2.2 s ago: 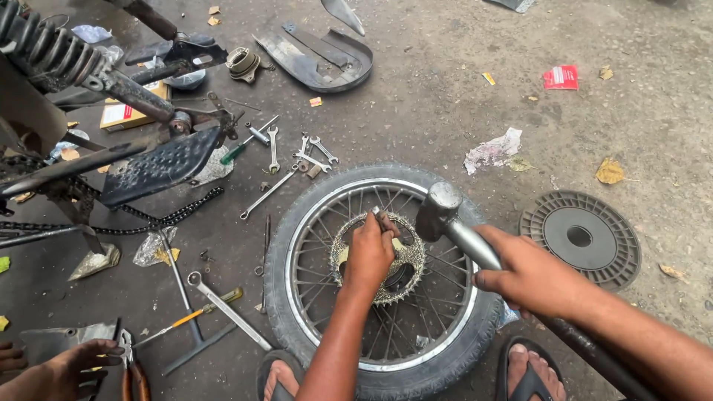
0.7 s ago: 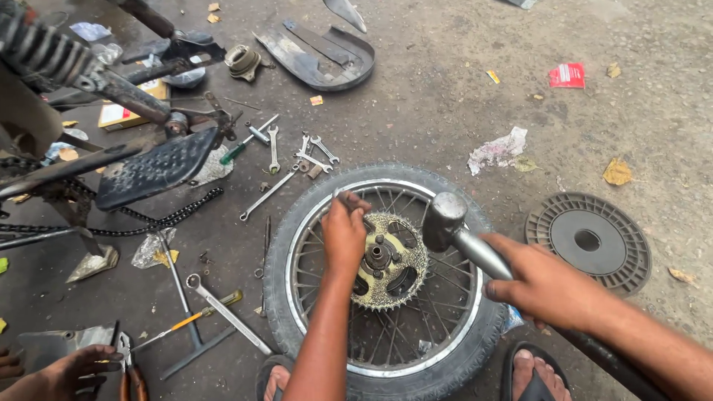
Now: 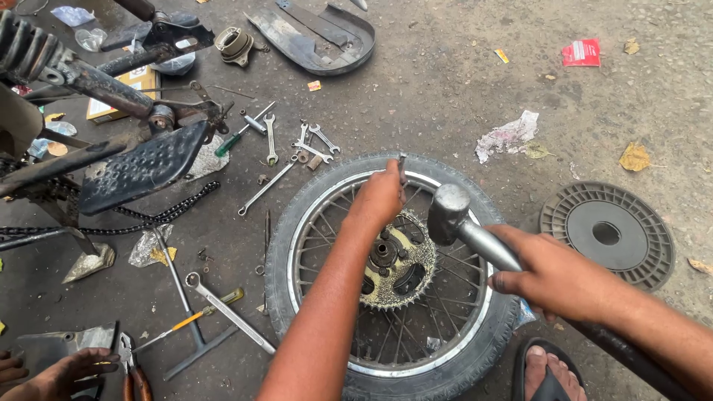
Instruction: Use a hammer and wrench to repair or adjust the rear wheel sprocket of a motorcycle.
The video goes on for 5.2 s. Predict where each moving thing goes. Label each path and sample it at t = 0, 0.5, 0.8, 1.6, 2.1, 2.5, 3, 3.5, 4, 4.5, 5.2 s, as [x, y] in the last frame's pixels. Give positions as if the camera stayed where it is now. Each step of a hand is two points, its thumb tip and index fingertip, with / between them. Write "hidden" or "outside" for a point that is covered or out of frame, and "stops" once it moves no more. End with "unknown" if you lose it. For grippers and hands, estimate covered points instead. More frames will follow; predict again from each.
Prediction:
steel sledge hammer: [490, 247] [511, 140] [510, 177] [500, 192] [532, 108] [498, 189] [501, 189] [501, 181] [498, 198] [412, 212] [436, 183]
short metal chisel: [401, 170] [410, 181] [373, 169] [403, 174] [408, 180] [397, 186] [384, 183] [332, 199] [304, 224] [326, 226] [318, 211]
left hand: [394, 193]/[397, 176] [408, 192]/[403, 184] [376, 189]/[380, 178] [396, 195]/[398, 182] [396, 200]/[399, 186] [390, 208]/[392, 191] [384, 198]/[387, 189] [354, 211]/[352, 202] [325, 228]/[318, 220] [335, 230]/[334, 225] [332, 219]/[328, 212]
right hand: [489, 282]/[483, 228] [494, 156]/[508, 126] [488, 198]/[488, 166] [477, 214]/[477, 189] [495, 142]/[508, 91] [480, 225]/[470, 189] [479, 217]/[479, 171] [478, 221]/[474, 170] [477, 238]/[476, 177] [397, 256]/[397, 175] [420, 216]/[416, 165]

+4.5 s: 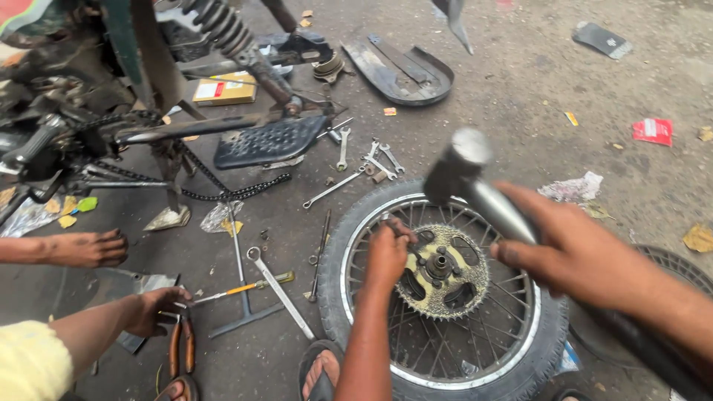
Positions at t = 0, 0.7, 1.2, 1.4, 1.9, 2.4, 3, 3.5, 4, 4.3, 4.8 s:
steel sledge hammer: [507, 219] [524, 203] [515, 219] [507, 203] [510, 210] [529, 216] [534, 206] [532, 237] [609, 283] [622, 304] [617, 303]
short metal chisel: [396, 229] [393, 214] [399, 219] [412, 221] [399, 209] [428, 220] [438, 229] [399, 209] [419, 224] [471, 243] [491, 249]
left hand: [403, 235]/[403, 230] [404, 223]/[403, 217] [406, 227]/[406, 217] [415, 233]/[417, 223] [409, 226]/[412, 220] [423, 231]/[431, 222] [429, 235]/[437, 228] [412, 223]/[416, 221] [431, 237]/[429, 226] [462, 252]/[468, 243] [475, 263]/[479, 255]
right hand: [490, 251]/[494, 188] [507, 227]/[505, 186] [503, 246]/[502, 194] [490, 231]/[491, 171] [493, 239]/[498, 193] [509, 241]/[513, 198] [508, 234]/[515, 186] [517, 256]/[518, 231] [585, 316]/[585, 259] [601, 335]/[598, 283] [595, 332]/[594, 280]

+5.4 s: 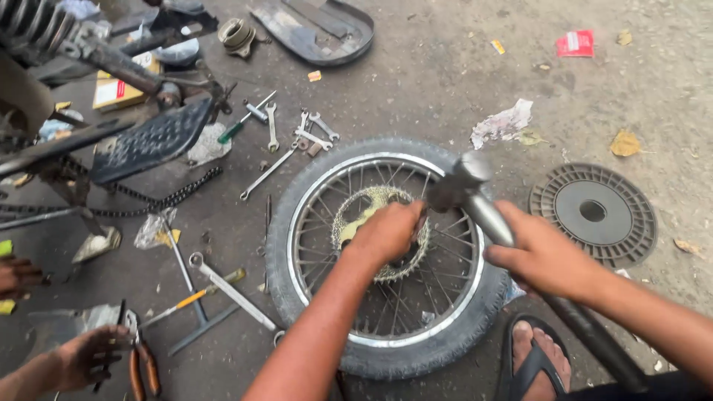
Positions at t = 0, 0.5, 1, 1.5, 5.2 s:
steel sledge hammer: [498, 231] [502, 230] [491, 225] [478, 196] hidden
short metal chisel: [422, 212] [382, 217] [387, 222] [389, 219] hidden
left hand: [413, 225]/[415, 217] [380, 231]/[385, 229] [383, 236]/[387, 235] [385, 236]/[387, 237] [259, 205]/[253, 204]
right hand: [499, 239]/[503, 226] [488, 257]/[481, 219] [472, 256]/[471, 222] [443, 237]/[451, 196] [239, 303]/[245, 303]

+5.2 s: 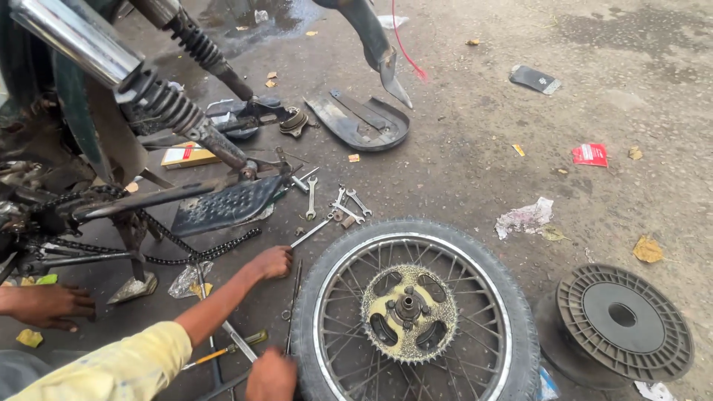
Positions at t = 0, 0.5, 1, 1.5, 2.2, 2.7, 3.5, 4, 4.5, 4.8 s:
long silver ring spanner: [312, 232] [302, 260] [315, 273] [396, 305] [426, 336] [518, 292] [490, 326] [498, 330] [483, 301] [492, 295]
spoked motorcycle wheel with sprocket: [409, 317] [409, 317] [409, 317] [409, 317] [409, 317] [409, 317] [409, 317] [417, 332] [410, 319] [415, 314]
left hand: [290, 268]/[285, 267] [287, 273]/[284, 268] [320, 285]/[326, 289] [412, 279]/[434, 264] [406, 286]/[417, 274] [405, 318]/[404, 308] [433, 319]/[431, 310] [433, 323]/[434, 310] [425, 299]/[428, 299] [429, 302]/[427, 296]

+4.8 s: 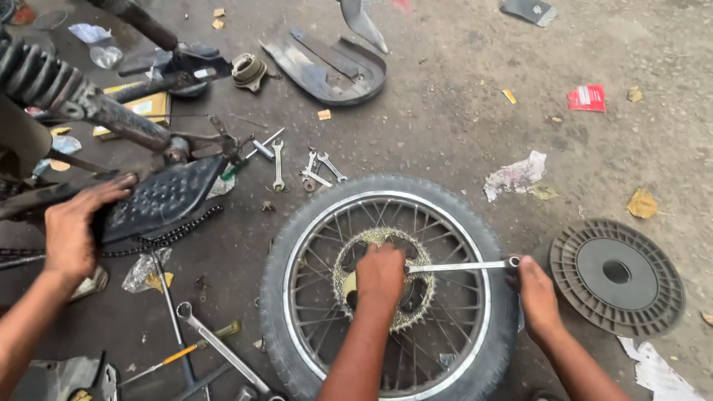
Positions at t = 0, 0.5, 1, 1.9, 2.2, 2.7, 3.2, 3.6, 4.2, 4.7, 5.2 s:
long silver ring spanner: [460, 266] [462, 291] [453, 305] [461, 302] [453, 296] [435, 259] [398, 245] [423, 241] [428, 266] [423, 255] [420, 252]
spoked motorcycle wheel with sprocket: [384, 287] [385, 303] [379, 310] [383, 313] [378, 317] [378, 311] [385, 307] [381, 309] [379, 309] [387, 313] [394, 310]
left hand: [397, 277]/[394, 270] [392, 283]/[392, 274] [390, 303]/[392, 288] [394, 300]/[394, 291] [392, 307]/[392, 297] [391, 294]/[389, 285] [397, 303]/[380, 270] [364, 282]/[361, 268] [377, 281]/[360, 272] [371, 273]/[355, 265] [390, 281]/[355, 268]
right hand: [535, 260]/[516, 259] [477, 346]/[484, 304] [530, 313]/[525, 304] [567, 283]/[549, 277] [552, 254]/[531, 250] [494, 194]/[479, 196] [385, 204]/[384, 193] [452, 206]/[460, 199] [466, 248]/[472, 242] [458, 229]/[459, 224] [456, 197]/[448, 199]

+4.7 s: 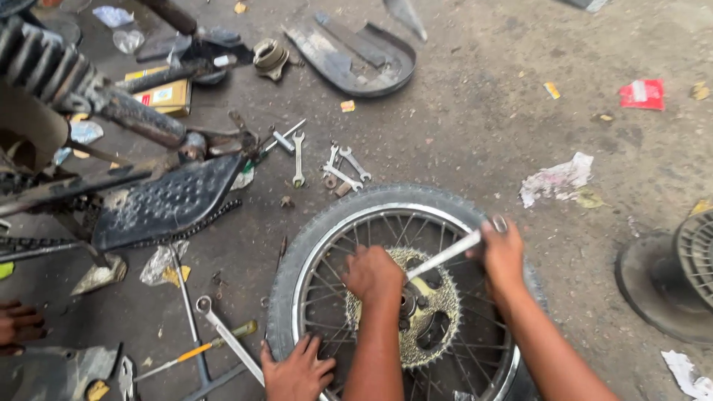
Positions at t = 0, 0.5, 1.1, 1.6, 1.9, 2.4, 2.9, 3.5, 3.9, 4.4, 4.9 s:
long silver ring spanner: [448, 253] [445, 249] [444, 238] [423, 228] [411, 234] [365, 239] [396, 246] [402, 237] [400, 238] [390, 231] [334, 256]
spoked motorcycle wheel with sprocket: [404, 312] [412, 310] [411, 307] [412, 310] [412, 310] [410, 310] [404, 306] [411, 301] [411, 306] [410, 298] [405, 305]
left hand: [389, 269]/[373, 260] [411, 280]/[373, 262] [410, 278]/[361, 249] [410, 280]/[357, 251] [409, 280]/[362, 256] [400, 280]/[353, 249] [386, 297]/[350, 279] [388, 289]/[345, 272] [391, 296]/[349, 284] [388, 294]/[346, 284] [382, 300]/[341, 288]
right hand: [489, 227]/[490, 220] [488, 190]/[478, 192] [516, 168]/[505, 169] [459, 138]/[454, 136] [408, 144]/[407, 146] [310, 198]/[296, 194] [396, 183]/[393, 173] [404, 163]/[400, 155] [407, 163]/[398, 165] [406, 136]/[394, 140] [284, 164]/[283, 163]

